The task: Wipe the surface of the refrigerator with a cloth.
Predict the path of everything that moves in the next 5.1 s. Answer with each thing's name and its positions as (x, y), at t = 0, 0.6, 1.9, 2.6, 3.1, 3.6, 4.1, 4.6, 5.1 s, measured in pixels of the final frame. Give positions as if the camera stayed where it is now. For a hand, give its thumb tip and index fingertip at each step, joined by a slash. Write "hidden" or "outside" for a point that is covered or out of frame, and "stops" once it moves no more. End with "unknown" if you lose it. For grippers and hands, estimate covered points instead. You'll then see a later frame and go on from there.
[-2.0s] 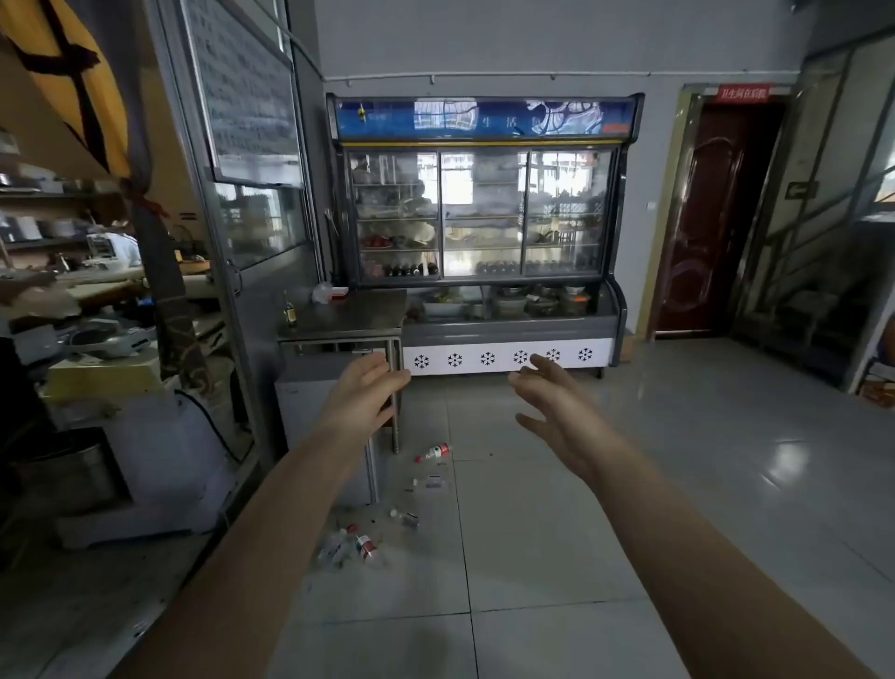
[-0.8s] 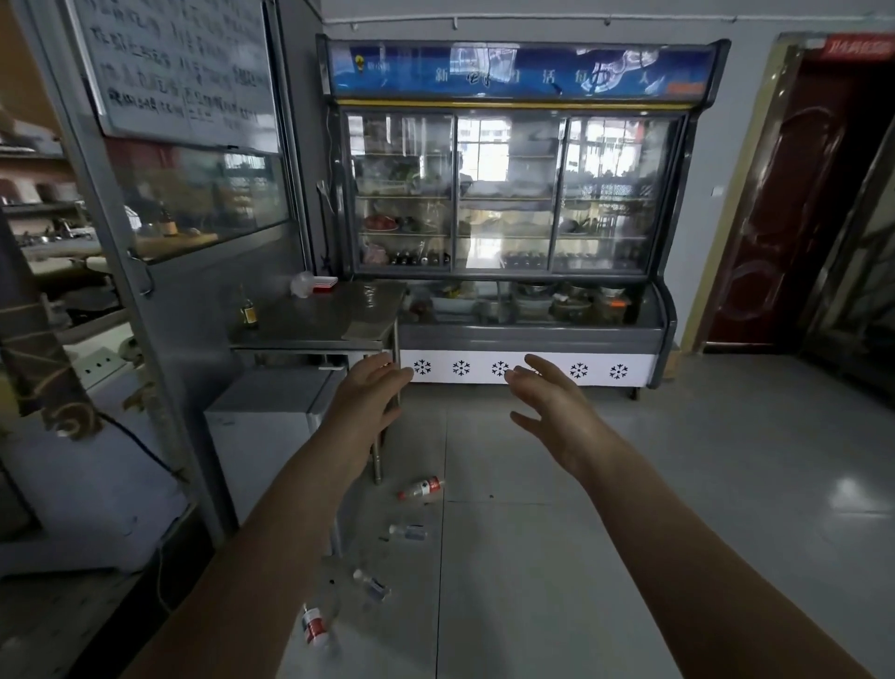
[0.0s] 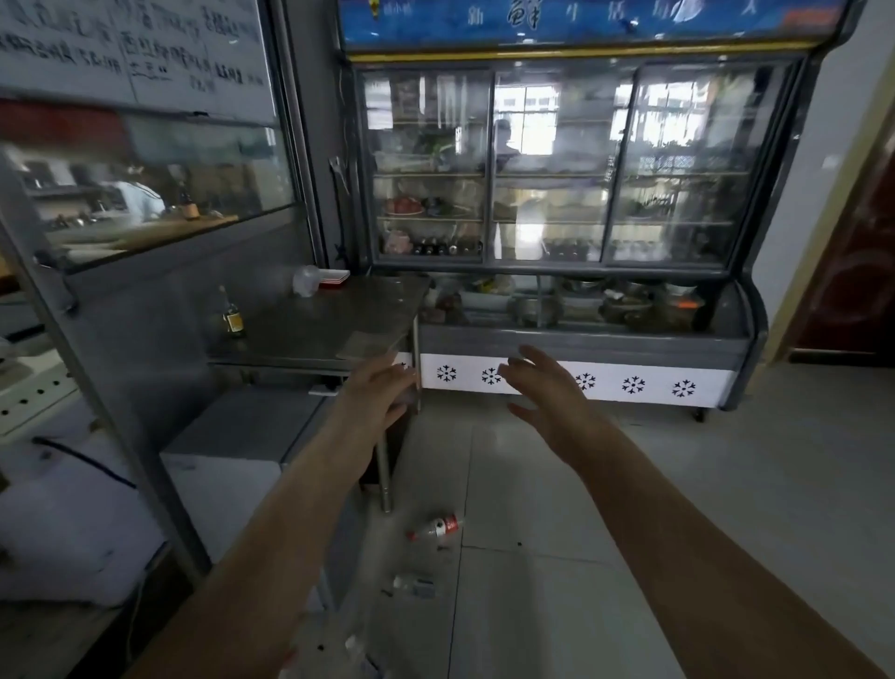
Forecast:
brown-grey cleaning cloth: (366, 344) (366, 344) (366, 344) (368, 356) (368, 350) (366, 341) (344, 351) (320, 385) (289, 405)
left hand: (416, 373)/(409, 359) (431, 306)/(432, 298) (367, 313)/(359, 314) (361, 333)/(351, 333) (356, 337)/(348, 336) (353, 329)/(342, 330) (322, 339)/(309, 336) (280, 380)/(264, 380) (266, 412)/(245, 416)
right hand: (500, 368)/(513, 345) (476, 298)/(476, 290) (379, 318)/(377, 318) (371, 344)/(375, 340) (365, 335)/(370, 340) (356, 323)/(353, 324) (331, 331)/(329, 334) (305, 363)/(309, 366) (278, 397)/(284, 399)

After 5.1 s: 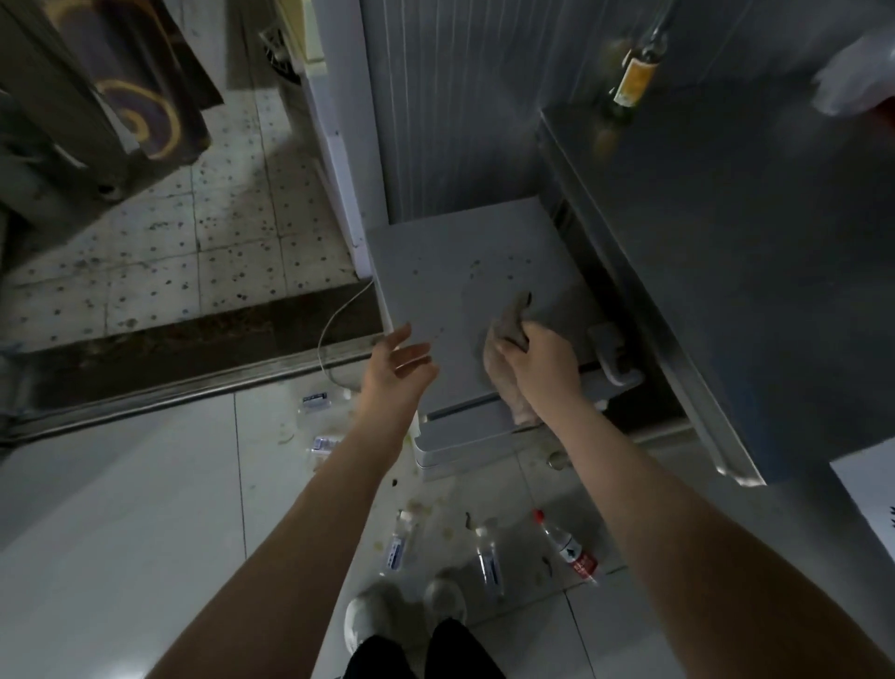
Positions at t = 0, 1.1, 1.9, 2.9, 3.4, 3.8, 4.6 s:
brown-grey cleaning cloth: (503, 361) (473, 385) (465, 383) (414, 329) (420, 332) (420, 326) (429, 325)
left hand: (436, 363)/(413, 329) (422, 384)/(405, 353) (419, 363)/(402, 346) (396, 355)/(387, 338) (398, 354)/(387, 336) (401, 353)/(386, 336) (408, 347)/(391, 331)
right hand: (499, 337)/(507, 343) (490, 372)/(505, 351) (448, 375)/(462, 349) (405, 327)/(401, 310) (407, 337)/(409, 314) (402, 326)/(408, 302) (419, 324)/(423, 302)

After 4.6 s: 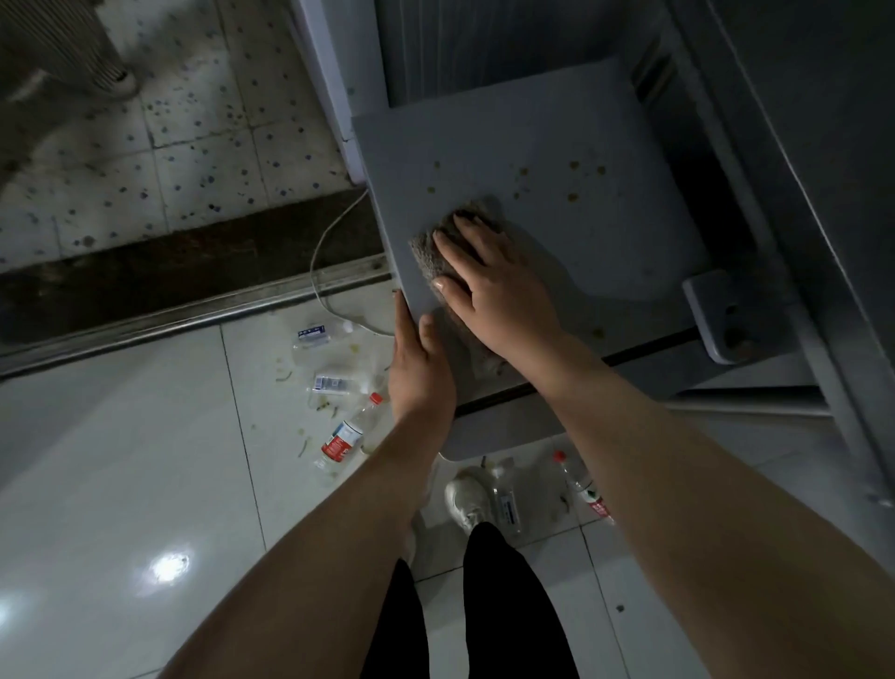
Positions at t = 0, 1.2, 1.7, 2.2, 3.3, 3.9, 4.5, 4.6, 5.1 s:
brown-grey cleaning cloth: (461, 280) (442, 185) (457, 233) (409, 169) (483, 216) (544, 188) (570, 227) (569, 204) (567, 177)
left hand: (427, 309)/(401, 280) (405, 234)/(396, 246) (400, 233)/(393, 241) (401, 234)/(390, 242) (406, 229)/(375, 225) (477, 211)/(441, 182) (488, 212)/(446, 186) stops
right hand: (442, 272)/(446, 235) (413, 175)/(418, 140) (433, 225)/(430, 190) (381, 153)/(376, 112) (465, 210)/(470, 186) (521, 175)/(519, 158) (546, 213)/(552, 192) (542, 188)/(549, 171) (544, 164)/(553, 142)

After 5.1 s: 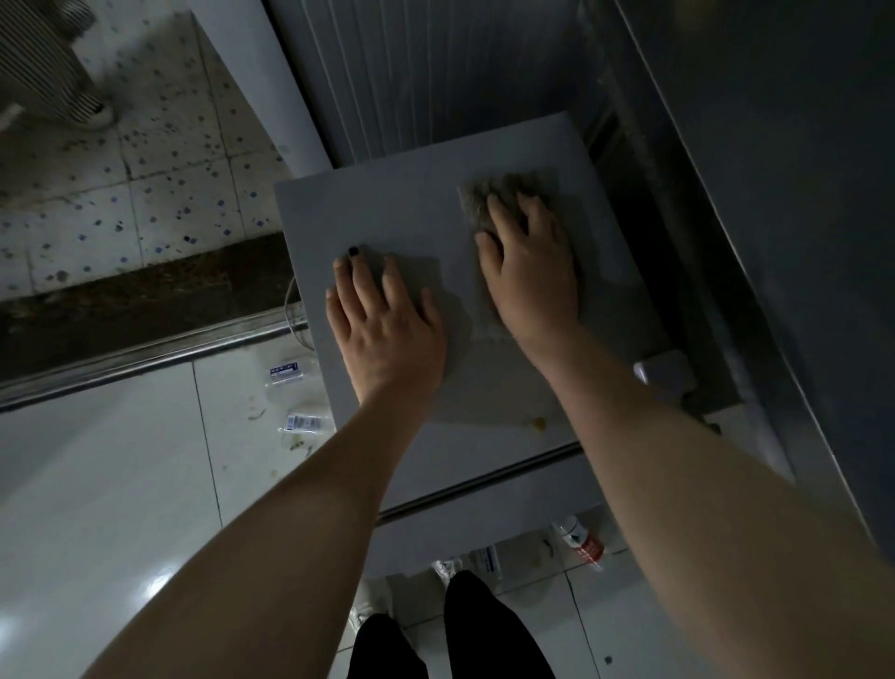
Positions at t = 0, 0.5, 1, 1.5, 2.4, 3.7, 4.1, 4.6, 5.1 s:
brown-grey cleaning cloth: (510, 245) (518, 213) (556, 281) (545, 182) (533, 158) (496, 403) (493, 396) (486, 388) (496, 386)
left hand: (420, 291)/(377, 261) (422, 287)/(377, 258) (434, 282)/(396, 246) (466, 283)/(405, 243) (465, 282)/(405, 247) (430, 420)/(406, 397) (422, 418)/(399, 385) (416, 422)/(394, 386) (431, 420)/(379, 370)
right hand: (482, 234)/(496, 206) (495, 195)/(507, 160) (526, 269)/(534, 248) (523, 164)/(534, 128) (510, 139)/(521, 102) (466, 403)/(477, 366) (460, 394)/(468, 352) (453, 388)/(467, 346) (459, 384)/(473, 341)

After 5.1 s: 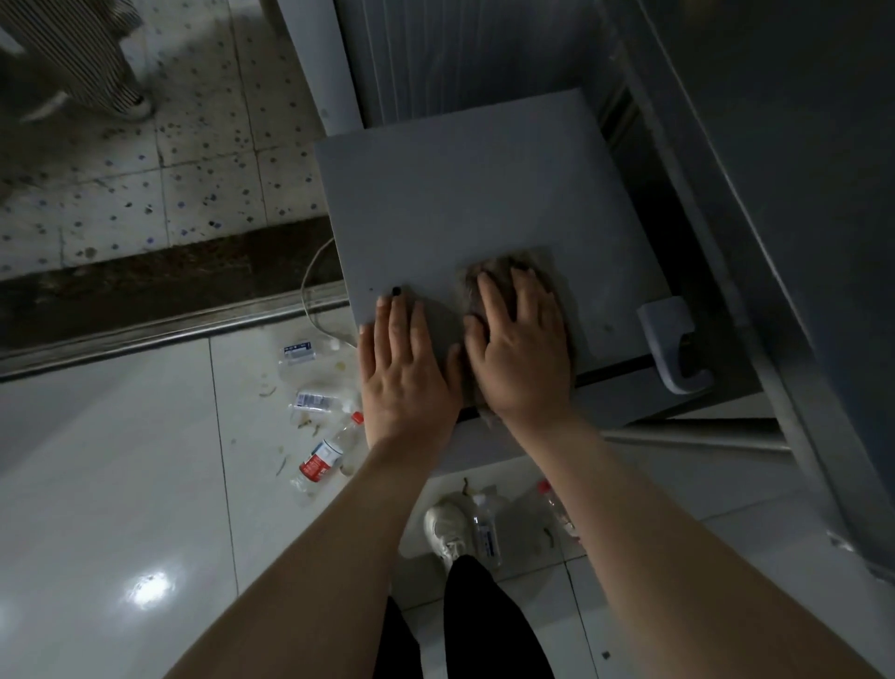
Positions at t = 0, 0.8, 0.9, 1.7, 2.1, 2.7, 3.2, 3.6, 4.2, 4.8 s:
brown-grey cleaning cloth: (510, 319) (529, 337) (530, 327) (528, 351) (534, 309) (598, 355) (596, 305) (607, 269) (587, 268) (578, 261)
left hand: (451, 341)/(404, 299) (456, 346)/(406, 306) (458, 345)/(406, 306) (459, 346)/(405, 307) (465, 344)/(432, 298) (465, 338)/(439, 315) (538, 304)/(505, 273) (536, 307)/(505, 278) (531, 300)/(504, 275) (506, 308)/(498, 301)
right hand: (477, 314)/(491, 279) (497, 330)/(517, 297) (495, 317)/(517, 283) (498, 348)/(515, 317) (502, 300)/(520, 272) (576, 348)/(592, 318) (576, 290)/(599, 267) (582, 259)/(606, 238) (562, 257)/(579, 225) (548, 247)/(566, 216)

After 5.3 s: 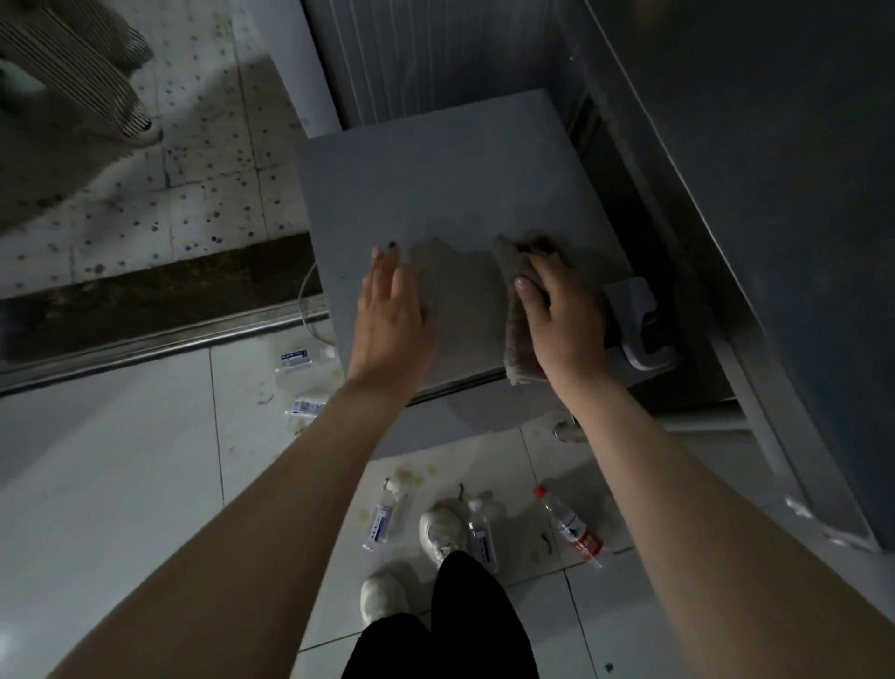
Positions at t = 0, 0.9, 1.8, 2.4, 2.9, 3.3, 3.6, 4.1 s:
brown-grey cleaning cloth: (523, 308) (421, 397) (436, 398) (560, 366) (576, 368) (567, 390) (629, 341) (619, 309)
left hand: (417, 302)/(408, 259) (348, 403)/(344, 364) (364, 408)/(348, 361) (365, 406)/(341, 354) (378, 396)/(343, 353) (419, 380)/(369, 337) (503, 342)/(470, 291) (519, 343)/(477, 296)
right hand: (520, 279)/(523, 258) (390, 394)/(406, 358) (407, 404)/(415, 362) (535, 366)/(552, 322) (554, 368)/(566, 323) (588, 361)/(589, 330) (646, 327)/(651, 289) (589, 309)/(597, 280)

